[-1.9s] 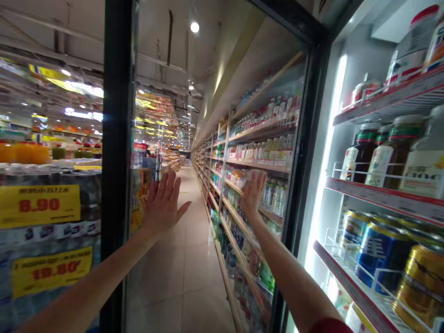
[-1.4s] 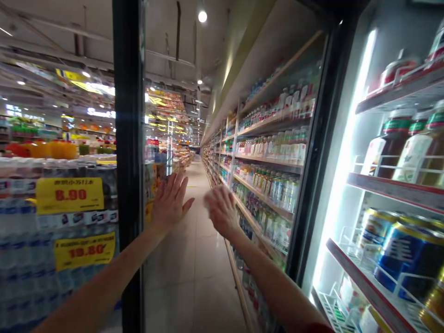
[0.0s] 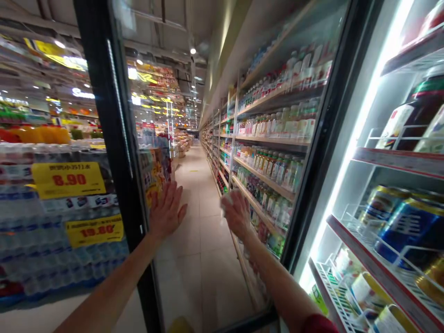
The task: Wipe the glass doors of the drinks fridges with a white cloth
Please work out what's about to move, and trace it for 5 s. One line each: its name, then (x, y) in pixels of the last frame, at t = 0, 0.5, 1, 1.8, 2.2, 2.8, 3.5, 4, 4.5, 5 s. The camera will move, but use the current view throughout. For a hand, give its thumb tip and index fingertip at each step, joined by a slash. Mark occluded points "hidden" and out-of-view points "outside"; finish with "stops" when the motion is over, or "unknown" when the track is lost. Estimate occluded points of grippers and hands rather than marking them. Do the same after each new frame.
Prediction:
white cloth: (231, 203) (226, 195) (233, 184) (286, 191) (303, 165) (242, 152) (282, 116) (226, 112) (205, 118) (169, 74)
left hand: (185, 204)/(181, 188) (170, 218)/(165, 201) (170, 224)/(166, 208) (195, 217)/(196, 203) (195, 175)/(187, 153) (194, 159)/(186, 134) unknown
right hand: (230, 209)/(224, 198) (218, 203)/(215, 189) (221, 200)/(221, 184) (277, 192)/(283, 179) (291, 168)/(300, 154) (249, 159)/(242, 145) (275, 120)/(283, 102) (228, 125)/(221, 104) (204, 132)/(202, 104) (244, 138)/(247, 119)

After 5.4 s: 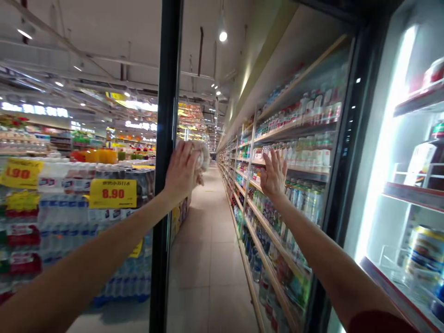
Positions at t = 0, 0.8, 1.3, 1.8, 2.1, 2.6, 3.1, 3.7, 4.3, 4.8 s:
white cloth: (197, 156) (224, 169) (241, 200) (248, 233) (240, 161) (256, 189) (214, 173) (245, 168) (255, 170) (260, 176)
left hand: (200, 183)/(205, 167) (224, 196)/(231, 179) (234, 214)/(247, 201) (241, 234)/(256, 226) (241, 180)/(248, 165) (250, 193)/(263, 183) (213, 182)/(217, 165) (238, 177)/(248, 164) (250, 180)/(262, 170) (252, 182)/(262, 167)
right hand: (262, 169)/(264, 154) (266, 182)/(265, 168) (269, 183)/(269, 167) (270, 187)/(268, 172) (284, 183)/(291, 169) (283, 184)/(288, 170) (279, 183)/(284, 170) (281, 183)/(283, 170) (282, 187)/(289, 172) (266, 192)/(269, 175)

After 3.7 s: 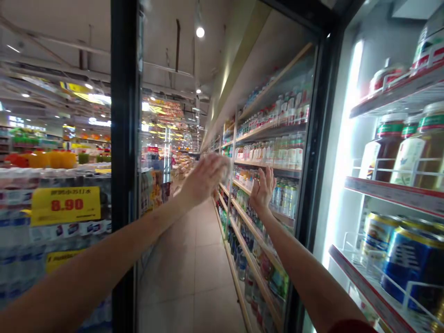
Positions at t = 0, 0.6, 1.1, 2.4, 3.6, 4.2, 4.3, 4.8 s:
white cloth: (220, 168) (231, 170) (236, 176) (240, 167) (234, 221) (276, 235) (259, 228) (233, 242)
left hand: (213, 177)/(223, 164) (226, 181)/(237, 170) (228, 183)/(238, 166) (211, 187)/(211, 167) (202, 216)/(203, 198) (190, 232)/(189, 215) stops
right hand: (257, 182)/(259, 169) (258, 186)/(264, 171) (242, 193)/(244, 175) (245, 179)/(238, 170) (236, 232)/(230, 222) (265, 236)/(270, 221) (251, 238)/(252, 223) (236, 254)/(232, 241)

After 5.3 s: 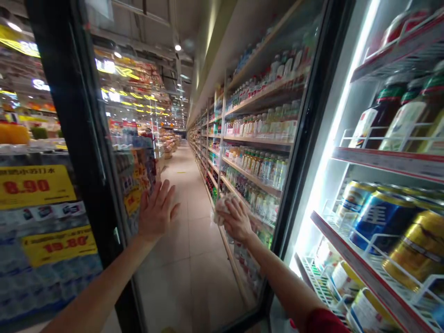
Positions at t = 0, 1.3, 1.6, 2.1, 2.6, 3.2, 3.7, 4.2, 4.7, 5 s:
white cloth: (225, 208) (235, 188) (210, 202) (253, 183) (272, 159) (245, 147) (219, 146) (220, 113) (149, 115) (135, 248)
left hand: (178, 204)/(175, 187) (177, 202)/(175, 186) (176, 202)/(174, 186) (177, 202)/(175, 186) (177, 201)/(175, 185) (167, 169)/(156, 145) (166, 169)/(157, 146) (164, 169)/(156, 146) (107, 174)/(87, 141) (123, 181)/(113, 155)
right hand: (230, 218)/(222, 208) (232, 198)/(227, 186) (218, 208)/(210, 197) (248, 192)/(245, 180) (259, 169)/(260, 156) (242, 159)/(239, 145) (228, 154)/(219, 141) (209, 131)/(204, 114) (144, 146)/(132, 127) (151, 247)/(132, 242)

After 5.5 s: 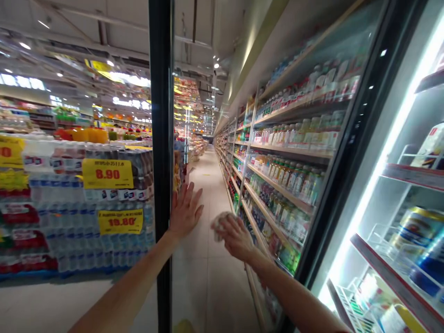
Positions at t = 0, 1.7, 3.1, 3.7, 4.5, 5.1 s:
white cloth: (223, 225) (251, 194) (318, 207) (285, 187) (297, 161) (330, 134)
left hand: (201, 205)/(202, 190) (241, 224)/(243, 204) (231, 205)/(236, 190) (232, 204)/(237, 189) (235, 153)/(235, 129) (233, 153)/(234, 132)
right hand: (227, 231)/(218, 222) (241, 215)/(237, 200) (304, 211)/(310, 200) (285, 196)/(283, 184) (296, 170)/(294, 158) (319, 140)/(319, 127)

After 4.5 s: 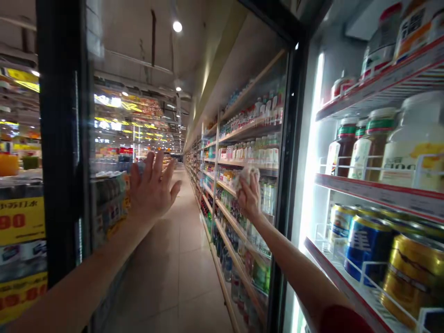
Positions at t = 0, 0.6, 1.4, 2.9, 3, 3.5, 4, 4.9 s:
white cloth: (248, 179) (269, 153) (242, 132) (183, 213) (188, 228) (196, 237) (216, 201) (236, 206)
left hand: (180, 179)/(176, 155) (178, 179)/(175, 158) (162, 170)/(161, 150) (147, 185)/(146, 161) (148, 197)/(145, 174) (146, 198)/(145, 176) (150, 200)/(148, 177) (160, 214)/(163, 196)
right hand: (248, 188)/(245, 176) (261, 158)/(260, 148) (229, 143)/(228, 129) (186, 228)/(178, 214) (188, 236)/(178, 226) (198, 248)/(185, 237) (207, 224)/(204, 210) (231, 218)/(231, 203)

